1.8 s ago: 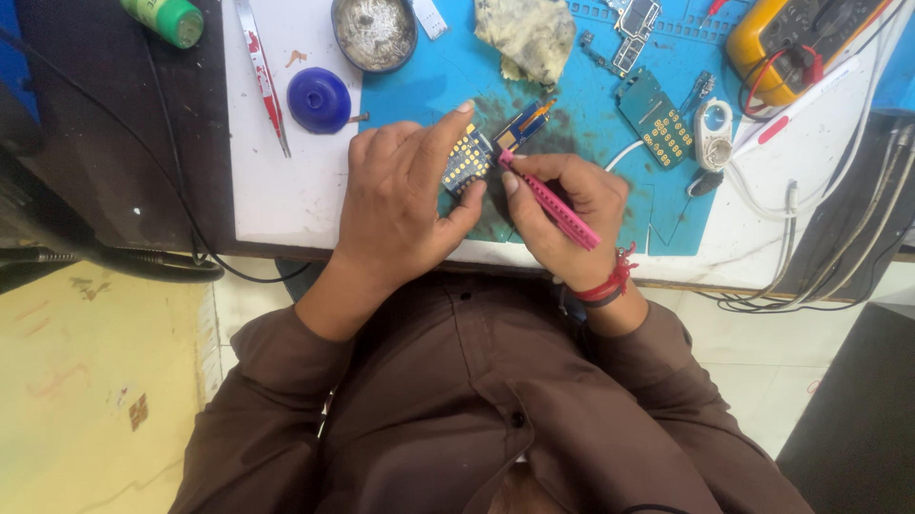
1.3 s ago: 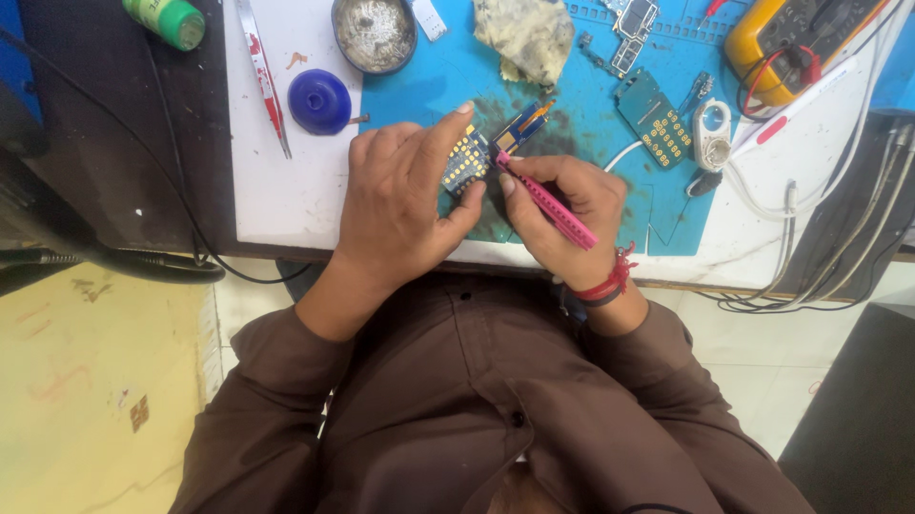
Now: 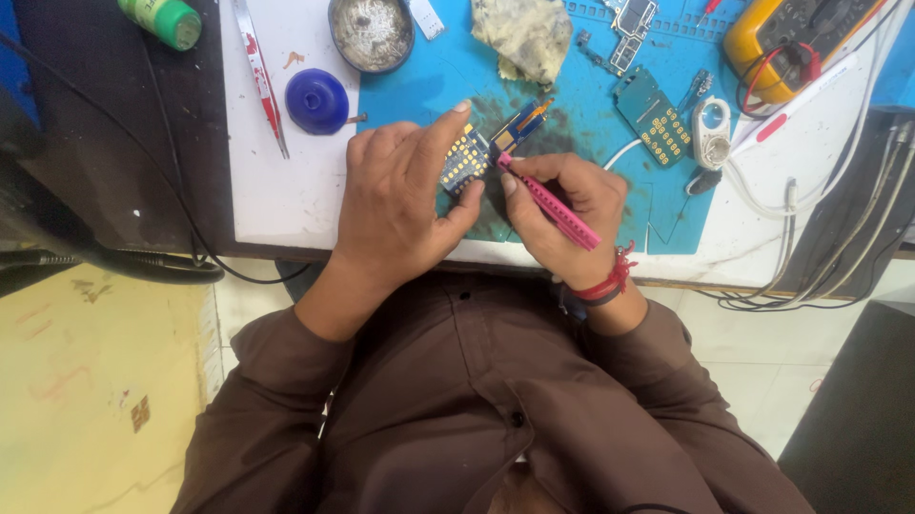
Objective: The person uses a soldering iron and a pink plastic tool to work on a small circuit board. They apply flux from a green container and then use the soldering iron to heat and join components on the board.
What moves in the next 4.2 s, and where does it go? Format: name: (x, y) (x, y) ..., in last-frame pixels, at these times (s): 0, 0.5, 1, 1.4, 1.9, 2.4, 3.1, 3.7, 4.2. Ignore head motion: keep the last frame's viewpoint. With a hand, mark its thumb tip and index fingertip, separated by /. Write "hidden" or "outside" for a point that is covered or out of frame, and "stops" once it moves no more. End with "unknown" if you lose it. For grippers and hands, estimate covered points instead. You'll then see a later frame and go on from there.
pink utility knife: (549, 201) (554, 204) (555, 205) (555, 206) (554, 206) (555, 207) (553, 217) (537, 227) (535, 227)
right hand: (512, 179)/(518, 166) (515, 177)/(523, 170) (517, 180)/(524, 175) (518, 179)/(526, 176) (517, 181)/(524, 175) (518, 179)/(526, 175) (523, 199)/(535, 184) (519, 215)/(517, 198) (514, 214)/(512, 197)

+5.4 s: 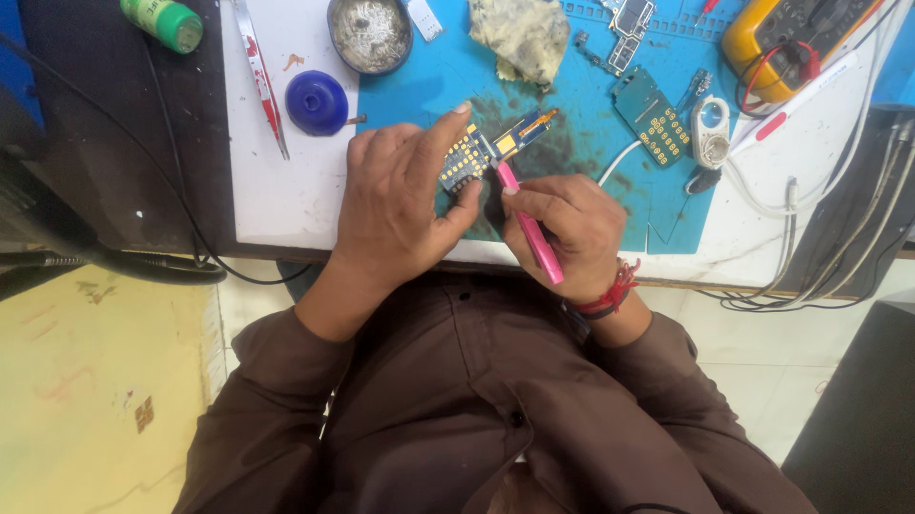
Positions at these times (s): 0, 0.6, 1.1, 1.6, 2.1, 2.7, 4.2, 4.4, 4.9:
pink utility knife: (529, 223) (529, 221) (542, 205) (630, 57) stops
blue keypad circuit board with narrow end: (479, 151) (480, 151) (478, 159) (476, 204) (476, 204) (476, 204) (475, 152) (478, 145) (477, 144)
gray soldering iron: hidden hidden hidden hidden hidden (492, 147) (563, 230) (552, 238) (550, 236)
left hand: (476, 184)/(460, 104) (475, 185)/(462, 107) (475, 186)/(462, 106) (245, 44)/outside unknown
right hand: (512, 211)/(511, 196) (513, 210)/(510, 193) (521, 193)/(531, 176) (587, 157)/(700, 114) (547, 199)/(595, 169) (456, 124)/(466, 101) (545, 216)/(556, 191) (528, 217)/(542, 205) (524, 216)/(540, 204)

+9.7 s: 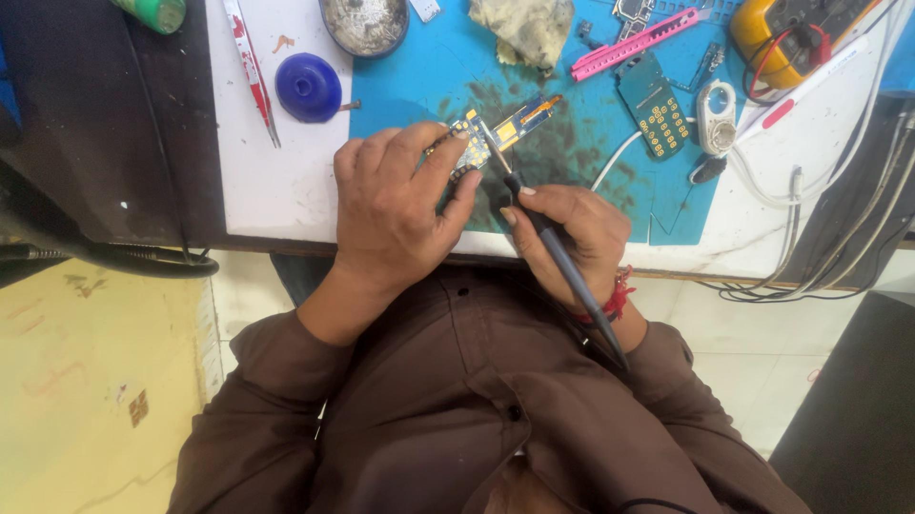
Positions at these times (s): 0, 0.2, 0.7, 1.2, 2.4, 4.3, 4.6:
gray soldering iron: (540, 227) (540, 228) (539, 225) (539, 224) (538, 221) hidden (722, 54)

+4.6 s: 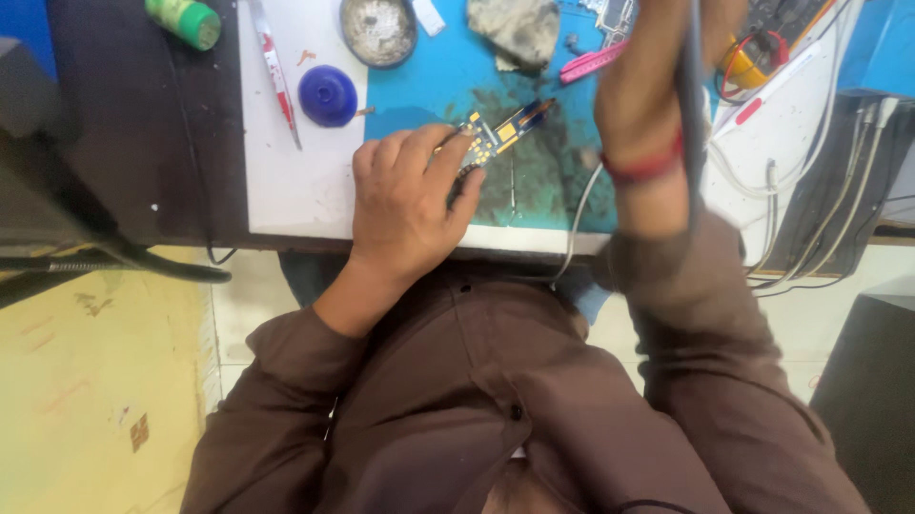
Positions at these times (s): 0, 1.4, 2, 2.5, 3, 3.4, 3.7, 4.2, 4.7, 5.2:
gray soldering iron: (692, 57) (580, 210) (598, 201) (592, 200) (588, 200) (583, 200) (572, 219) stops
left hand: (478, 177)/(467, 137) (479, 165)/(467, 116) stops
right hand: (670, 7)/outside (551, 184)/(564, 176) (559, 177)/(569, 157) unknown

